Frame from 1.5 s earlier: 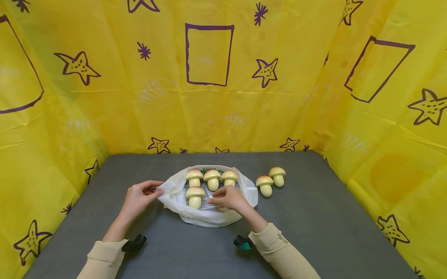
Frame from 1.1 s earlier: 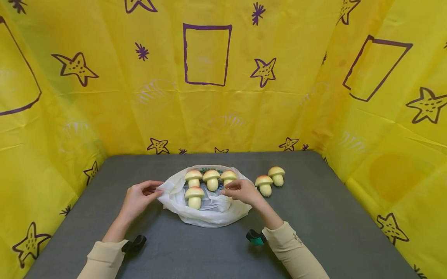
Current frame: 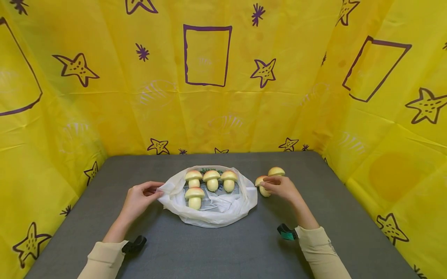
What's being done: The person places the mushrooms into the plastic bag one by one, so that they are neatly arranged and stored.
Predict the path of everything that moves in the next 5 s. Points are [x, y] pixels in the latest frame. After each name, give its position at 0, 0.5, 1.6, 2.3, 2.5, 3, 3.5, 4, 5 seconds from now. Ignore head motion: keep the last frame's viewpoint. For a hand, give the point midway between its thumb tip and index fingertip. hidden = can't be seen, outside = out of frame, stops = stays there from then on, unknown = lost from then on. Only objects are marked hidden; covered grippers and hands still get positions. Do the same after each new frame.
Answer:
yellow toy mushroom with reddish cap: [263, 185] [263, 185] [264, 185] [264, 185] [264, 185] [266, 184] [268, 184] [263, 183] [246, 181]
right hand: [261, 183] [269, 184] [266, 190] [263, 193] [264, 192] [267, 192] [268, 192] [264, 190] [246, 188]

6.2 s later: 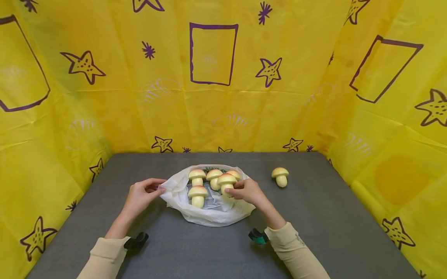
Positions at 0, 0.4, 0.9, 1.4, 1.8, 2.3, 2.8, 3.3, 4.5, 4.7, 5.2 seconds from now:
yellow toy mushroom with reddish cap: [227, 184] [221, 187] [219, 192] [218, 195] stops
right hand: [225, 192] [221, 196] [218, 201] [217, 203] [216, 205] [215, 205] [220, 202] [231, 193] [260, 183] [266, 181] [276, 180]

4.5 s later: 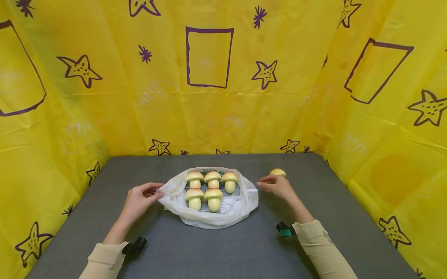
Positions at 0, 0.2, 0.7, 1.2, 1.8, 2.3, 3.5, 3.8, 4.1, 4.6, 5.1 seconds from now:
yellow toy mushroom with orange-tinted cap: [278, 174] [278, 174] [278, 174] [278, 174] [278, 178] [277, 178] [280, 178] [281, 178] [281, 178] [278, 178] [270, 179]
right hand: [258, 184] [263, 183] [274, 181] [282, 181] [282, 181] [280, 182] [281, 183] [281, 184] [281, 184] [278, 185] [272, 187]

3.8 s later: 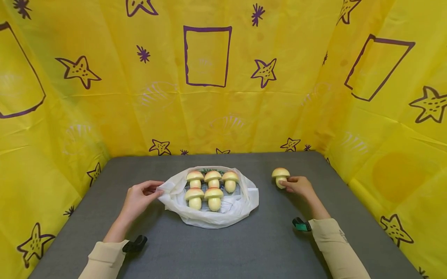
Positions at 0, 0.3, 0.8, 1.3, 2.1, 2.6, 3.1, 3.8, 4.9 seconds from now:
yellow toy mushroom with orange-tinted cap: [281, 177] [281, 177] [278, 178] [270, 179] [253, 184] [244, 187] [237, 191] [234, 196] [232, 199]
right hand: [282, 183] [281, 182] [278, 184] [272, 186] [254, 191] [244, 195] [237, 200] [234, 205] [232, 208]

